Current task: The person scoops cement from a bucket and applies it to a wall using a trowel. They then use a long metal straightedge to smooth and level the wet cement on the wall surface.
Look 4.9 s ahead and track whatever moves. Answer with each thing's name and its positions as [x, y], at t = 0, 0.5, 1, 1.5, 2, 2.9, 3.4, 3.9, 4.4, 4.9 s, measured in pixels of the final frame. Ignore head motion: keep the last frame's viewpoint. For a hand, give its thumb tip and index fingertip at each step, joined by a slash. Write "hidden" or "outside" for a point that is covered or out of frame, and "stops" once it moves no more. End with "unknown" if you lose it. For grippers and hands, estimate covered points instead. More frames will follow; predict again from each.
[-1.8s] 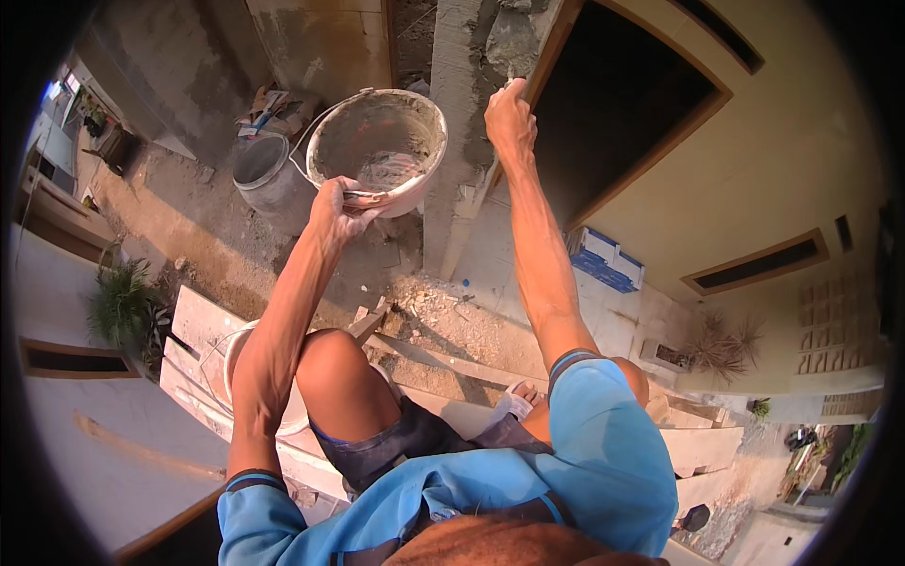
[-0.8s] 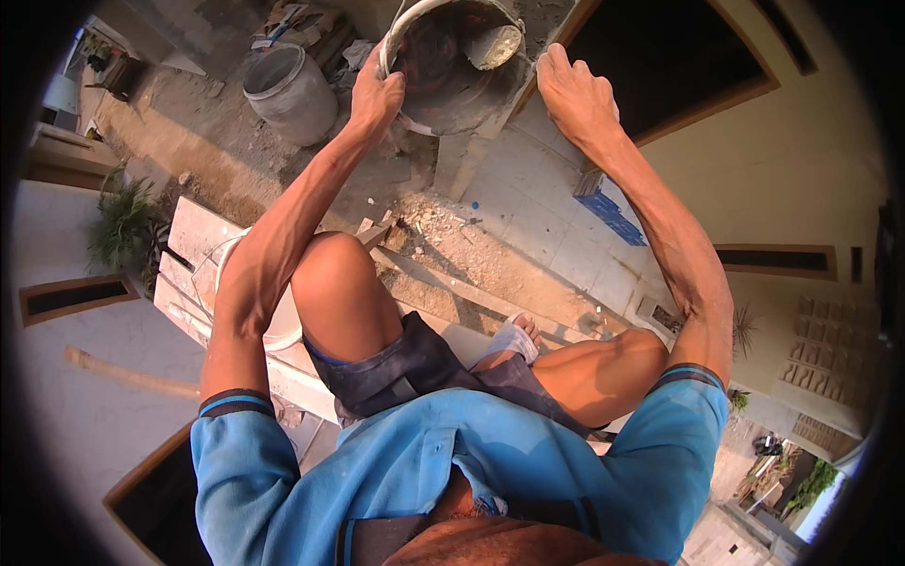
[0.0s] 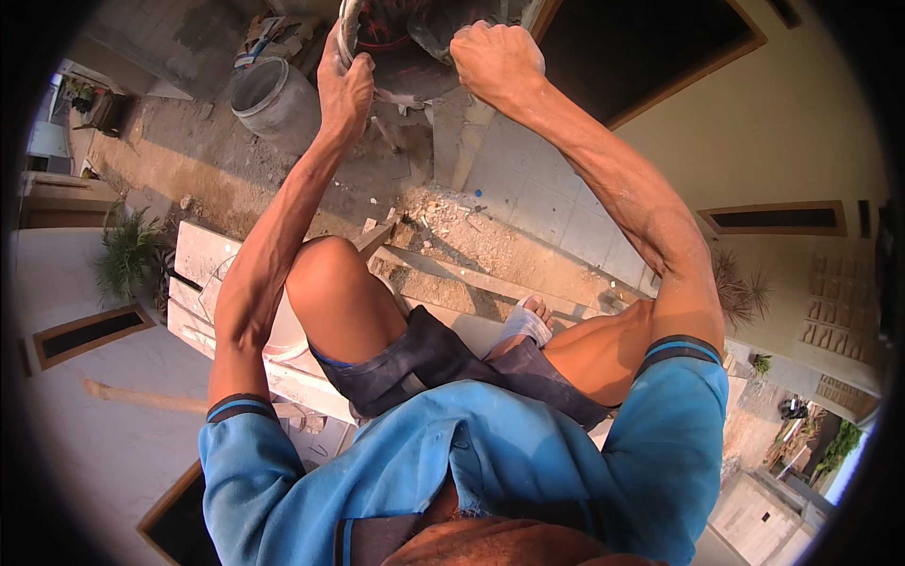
small cement-stained bucket: [410, 45] [358, 65] [318, 106] [312, 115] [321, 114] [378, 97] [406, 105] [420, 64] [372, 124] [329, 142]
trowel with orange handle: [430, 40] [386, 54] [483, 93] [487, 79] [454, 65] [420, 82] [425, 121] [387, 96] [475, 50] [528, 46]
left hand: [367, 60]/[350, 20] [327, 94]/[322, 85] [288, 136]/[292, 142] [281, 146]/[290, 154] [289, 139]/[293, 148] [342, 124]/[341, 91] [358, 112]/[357, 74] [358, 83]/[349, 46] [346, 147]/[347, 145] [301, 68]/[307, 80]
right hand: [474, 63]/[479, 59] [412, 105]/[405, 115] [472, 130]/[464, 130] [465, 86]/[461, 94] [436, 86]/[436, 95] [441, 99]/[455, 108] [475, 107]/[475, 104] [426, 114]/[438, 112] [510, 90]/[505, 101] [556, 110]/[549, 115]

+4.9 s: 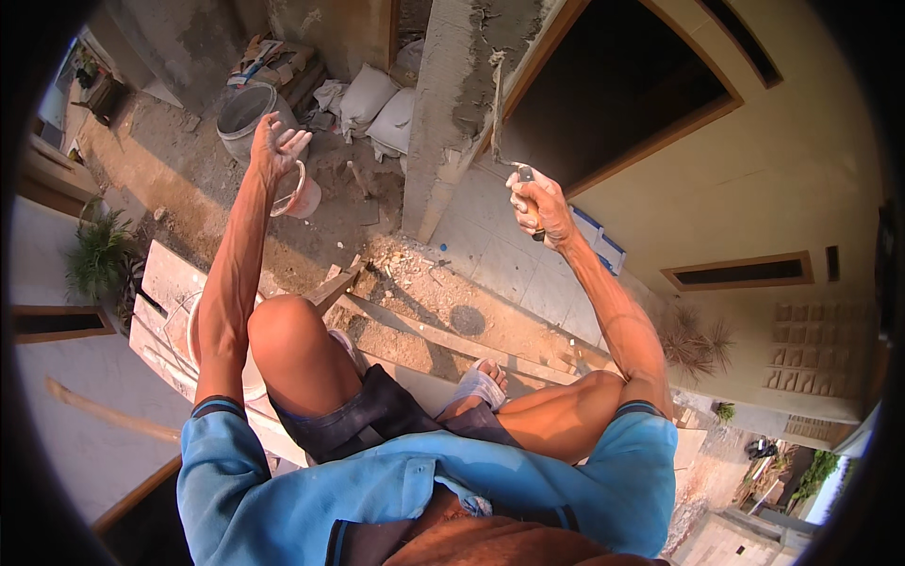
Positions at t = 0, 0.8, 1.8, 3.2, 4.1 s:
small cement-stained bucket: [297, 192] [327, 199] stops
trowel with orange handle: [498, 116] outside outside outside hidden
left hand: [277, 113]/[282, 124] [378, 216]/[399, 142] [396, 223]/[419, 166] [373, 235]/[389, 185] [370, 229]/[384, 178]
right hand: [519, 183]/[512, 187] [462, 16]/[473, 31] [526, 16]/[522, 31] outside/[405, 11] outside

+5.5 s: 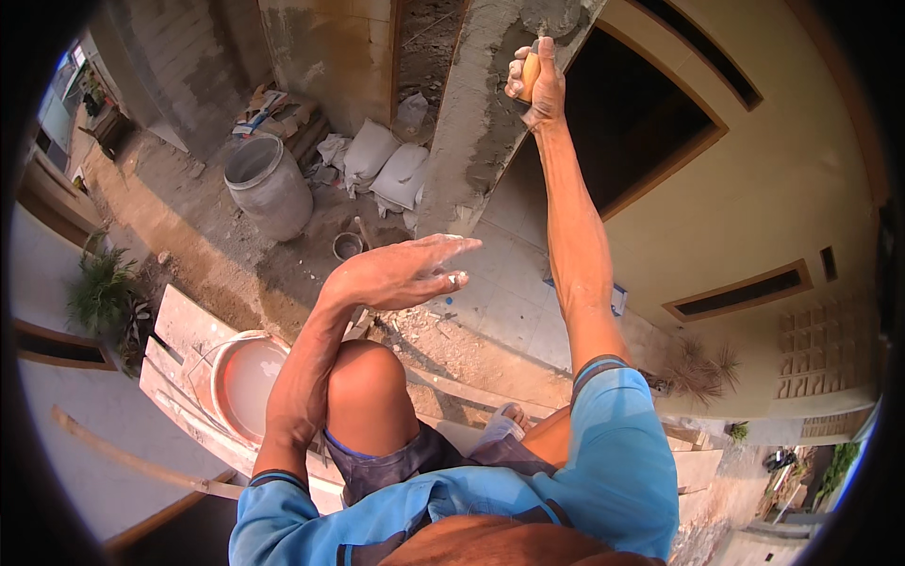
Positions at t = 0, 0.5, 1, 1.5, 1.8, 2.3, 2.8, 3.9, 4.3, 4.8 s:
trowel with orange handle: [547, 20] [456, 116] [447, 262] [444, 264] [452, 266] [454, 276] [454, 291] [417, 235] [483, 197] [488, 321]
long metal straightedge: [212, 433] [212, 433] [256, 458] [269, 466] [257, 472] [266, 485] [270, 491] [198, 259] [375, 199] [404, 300]
left hand: [463, 284]/[472, 240] [415, 297]/[421, 237] [316, 480]/[315, 493] [348, 490]/[334, 503] [343, 499]/[327, 506] [319, 508]/[329, 500] [322, 523]/[325, 528] [243, 273]/[230, 268] [418, 248]/[397, 232] [423, 311]/[415, 299]
right hand: [554, 41]/[520, 56] [466, 143]/[461, 166] [471, 285]/[487, 294] [464, 280]/[482, 289] [470, 283]/[488, 293] [474, 294]/[490, 303] [475, 303]/[492, 311] [444, 271]/[445, 260] [488, 263]/[486, 261] [491, 373]/[500, 358]

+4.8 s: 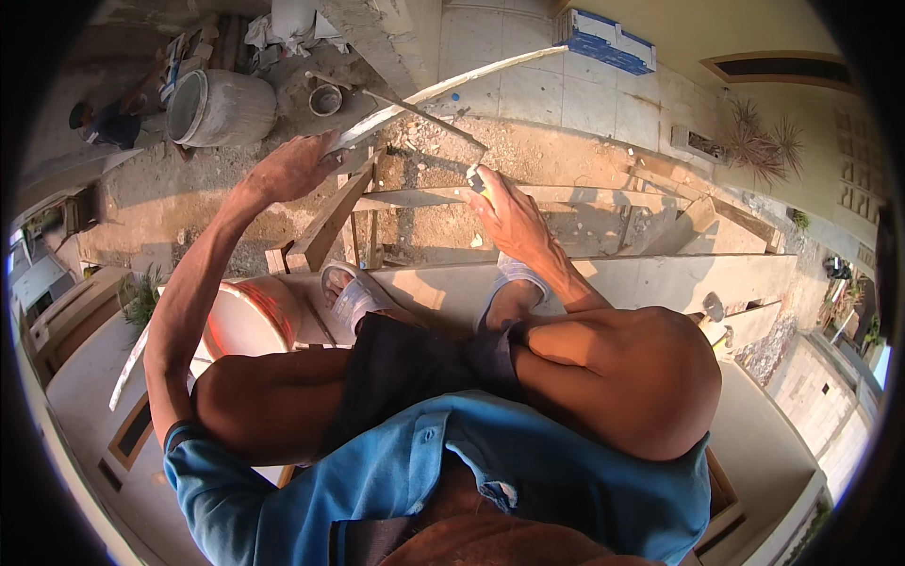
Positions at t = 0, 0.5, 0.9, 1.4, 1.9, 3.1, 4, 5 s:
trowel with orange handle: [441, 125] [570, 114] [533, 122] [594, 136] [427, 183] [682, 185] [493, 180] [645, 240]
long metal straightedge: [318, 153] [351, 165] [358, 173] [361, 181] [375, 190] [378, 221] [369, 190] [361, 169]
left hand: [340, 156]/[332, 143] [365, 173]/[357, 156] [367, 182]/[361, 165] [365, 194]/[356, 181] [412, 188]/[405, 195] [382, 237]/[381, 235] [367, 204]/[365, 177] [345, 191]/[335, 180]
right hand: [471, 198]/[480, 169] [560, 167]/[573, 156] [531, 188]/[545, 168] [577, 182]/[591, 175] [475, 244]/[480, 213] [658, 203]/[664, 210] [523, 235]/[529, 209] [665, 263]/[648, 281]

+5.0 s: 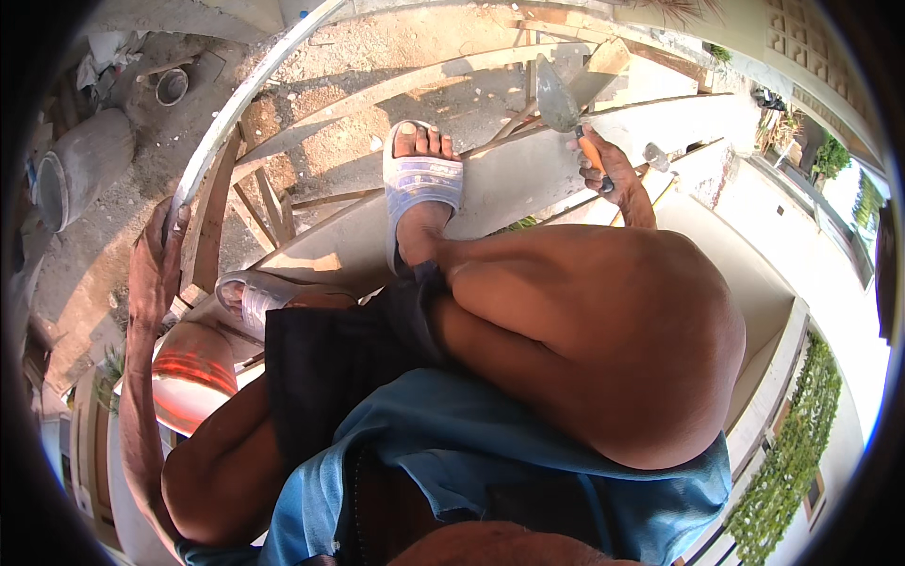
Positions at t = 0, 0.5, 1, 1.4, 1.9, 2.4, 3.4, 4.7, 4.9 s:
trowel with orange handle: [559, 102] [618, 178] [538, 178] [486, 2] [292, 71] outside hidden [78, 187] hidden
long metal straightedge: [191, 177] [194, 191] [170, 178] [161, 162] [176, 148] [167, 130] hidden [40, 272] hidden
left hand: [183, 216]/[175, 204] [192, 217]/[180, 189] [188, 173]/[182, 154] [188, 163]/[176, 123] [203, 145]/[181, 106] [211, 139]/[207, 120] unknown
right hand: [592, 124]/[575, 147] [583, 241]/[580, 259] [569, 240]/[569, 249] [503, 84]/[521, 75] [363, 111]/[372, 86] [368, 48]/[389, 23] [91, 107]/[118, 69] [148, 202]/[157, 166] [81, 240]/[97, 203]

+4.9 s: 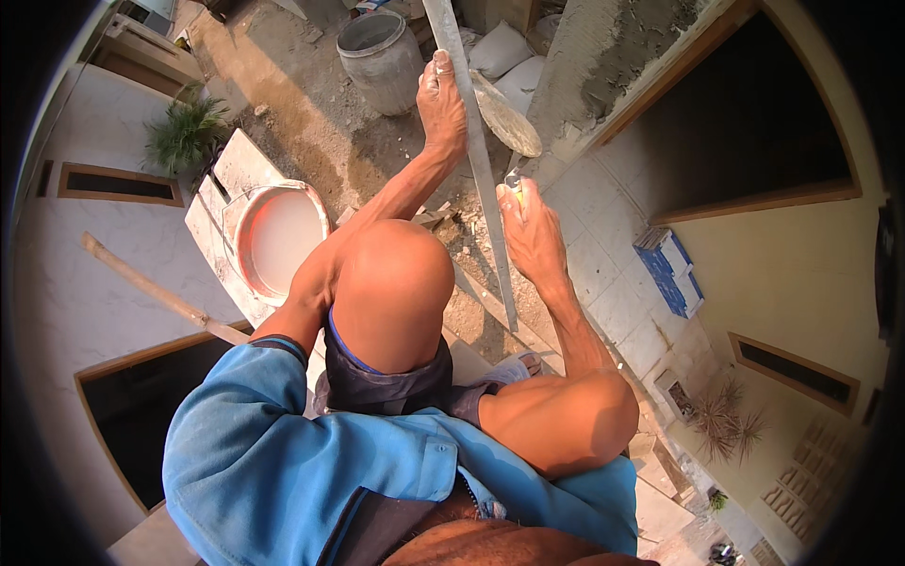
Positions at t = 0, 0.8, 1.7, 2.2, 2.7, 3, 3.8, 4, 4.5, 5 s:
trowel with orange handle: [509, 125] outside hidden hidden hidden hidden hidden hidden hidden hidden
long metal straightedge: [464, 92] [447, 64] hidden hidden hidden hidden [721, 21] [693, 38] [686, 3] [750, 18]
left hand: [438, 55]/[460, 72] [428, 37]/[450, 51] unknown
right hand: [504, 190]/[513, 196] outside [822, 64]/[815, 65] unknown

